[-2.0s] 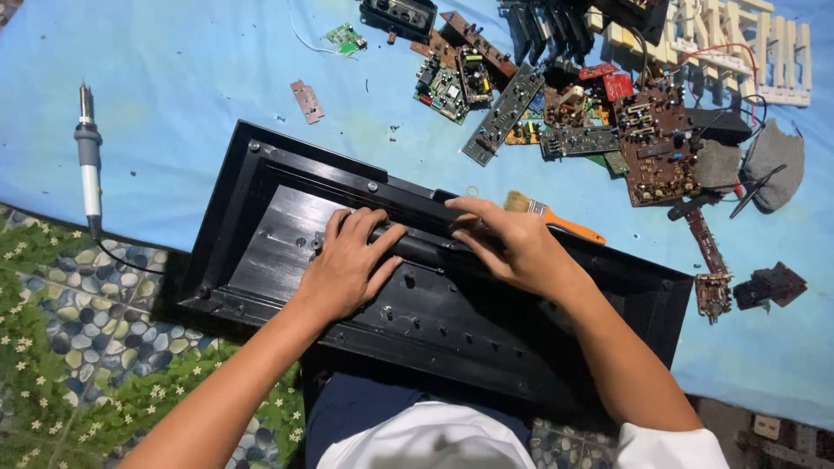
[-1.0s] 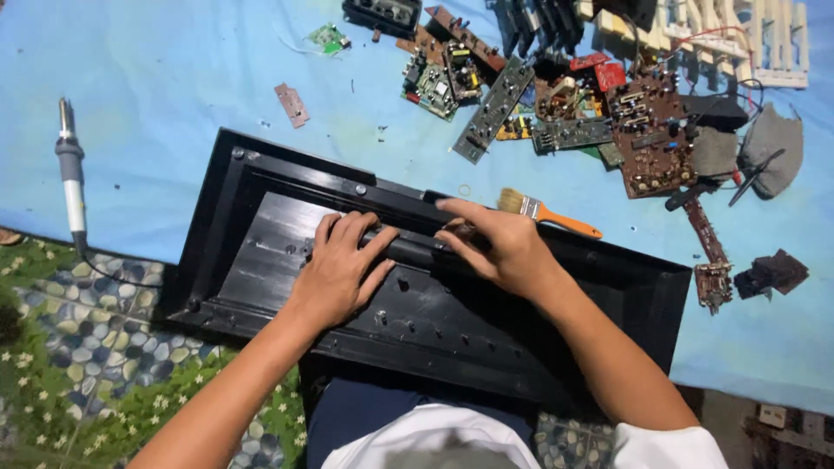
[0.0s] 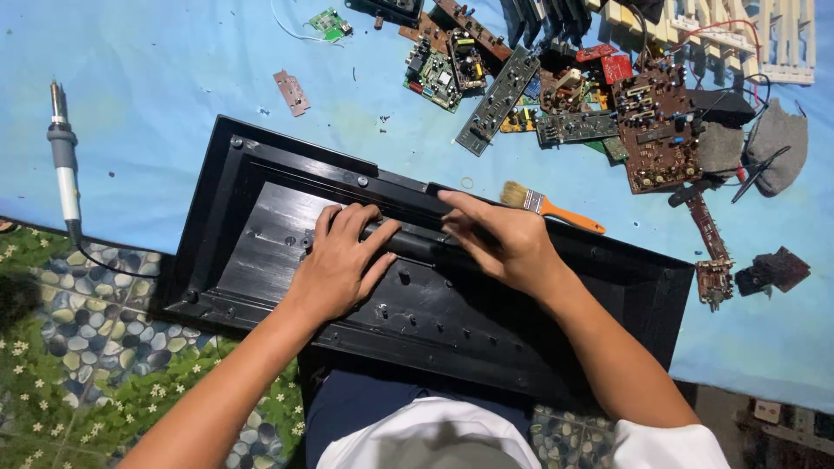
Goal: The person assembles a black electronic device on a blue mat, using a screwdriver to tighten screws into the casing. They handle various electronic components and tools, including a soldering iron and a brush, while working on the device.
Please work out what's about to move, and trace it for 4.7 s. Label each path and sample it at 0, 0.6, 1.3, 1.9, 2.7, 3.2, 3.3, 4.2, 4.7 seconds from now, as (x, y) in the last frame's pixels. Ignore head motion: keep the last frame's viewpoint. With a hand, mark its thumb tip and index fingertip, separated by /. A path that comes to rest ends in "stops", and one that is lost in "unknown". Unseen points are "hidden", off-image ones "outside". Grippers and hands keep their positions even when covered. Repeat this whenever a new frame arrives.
screwdriver with brass end cap: (469, 227) (468, 226) (470, 230) (474, 232) (407, 112) (400, 110) (399, 111) (450, 247) (453, 280)
right hand: (454, 227)/(442, 192) (445, 224)/(436, 188) (453, 229)/(440, 199) (453, 225)/(449, 201) (396, 129)/(404, 114) (396, 122)/(400, 110) (397, 122)/(403, 114) (451, 259)/(442, 241) (452, 270)/(442, 256)

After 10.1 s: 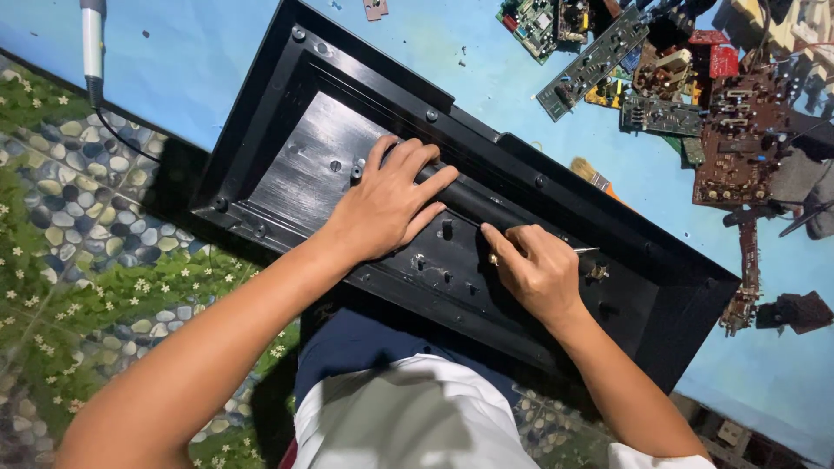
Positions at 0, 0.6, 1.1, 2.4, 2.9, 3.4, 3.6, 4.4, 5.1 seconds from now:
screwdriver with brass end cap: (496, 258) (504, 256) (602, 244) (538, 219) (535, 220) (538, 217) (537, 221) stops
right hand: (500, 243)/(488, 230) (505, 241)/(495, 231) (585, 232)/(574, 217) (517, 212)/(520, 198) (512, 210)/(523, 172) (513, 209)/(529, 173) (518, 217)/(523, 184) stops

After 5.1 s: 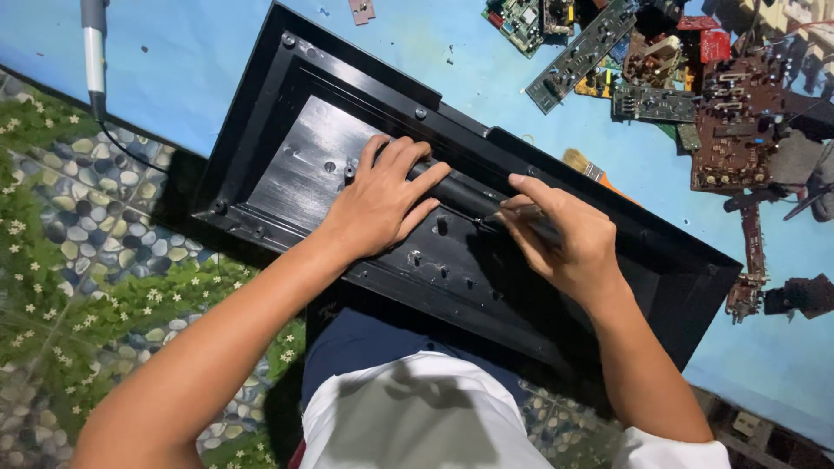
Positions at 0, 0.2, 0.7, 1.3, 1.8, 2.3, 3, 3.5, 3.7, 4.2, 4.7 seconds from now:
left hand: (435, 197)/(449, 162) (437, 197)/(450, 161) (437, 197)/(451, 161) (436, 200)/(448, 163) (429, 202)/(440, 164) (431, 202)/(437, 163) (393, 224)/(403, 160) (330, 191)/(318, 154) (330, 193)/(331, 169) stops

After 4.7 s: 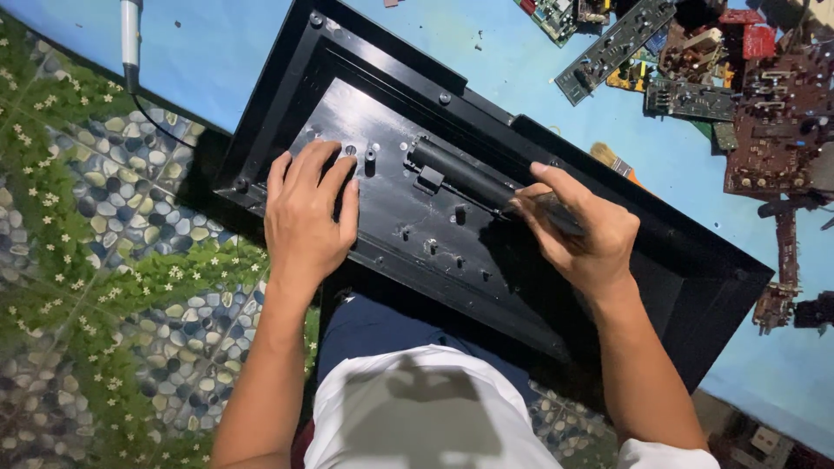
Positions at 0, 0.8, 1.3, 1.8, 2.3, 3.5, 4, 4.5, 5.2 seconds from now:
screwdriver with brass end cap: (543, 202) (502, 35) (492, 22) (485, 37) (434, 144) (438, 148) (435, 143) (430, 147) (442, 161)
right hand: (522, 199)/(534, 164) (480, 53)/(480, 29) (468, 47)/(475, 41) (478, 59)/(468, 50) (447, 141)/(430, 127) (436, 142)/(428, 129) (438, 139)/(418, 126) (443, 133)/(419, 125) (450, 145)/(410, 111)

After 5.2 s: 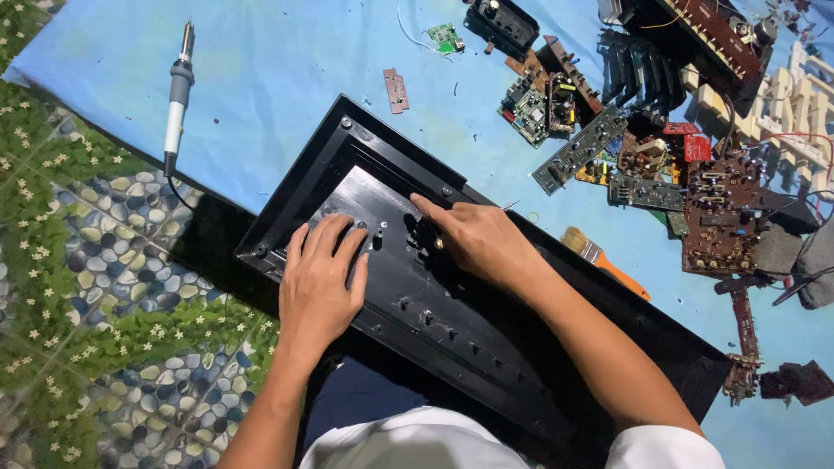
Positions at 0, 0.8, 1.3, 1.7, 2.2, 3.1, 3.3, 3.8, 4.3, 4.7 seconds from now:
screwdriver with brass end cap: (443, 241) (474, 232) (468, 225) (462, 226) (467, 217) (484, 171) (475, 177) (466, 174) (458, 178) (459, 178)
left hand: (366, 253)/(365, 232) (414, 252)/(416, 216) (422, 250)/(426, 213) (416, 248)/(424, 211) (416, 250)/(426, 207) (414, 252)/(415, 191) (404, 248)/(390, 185) (405, 246)/(390, 194) stops
right hand: (451, 227)/(418, 197) (450, 240)/(431, 176) (449, 236)/(435, 159) (444, 230)/(429, 159) (462, 214)/(447, 149) (465, 162)/(460, 165) (451, 170)/(463, 170) (446, 179)/(461, 147) (441, 186)/(451, 152) (440, 185)/(450, 151)

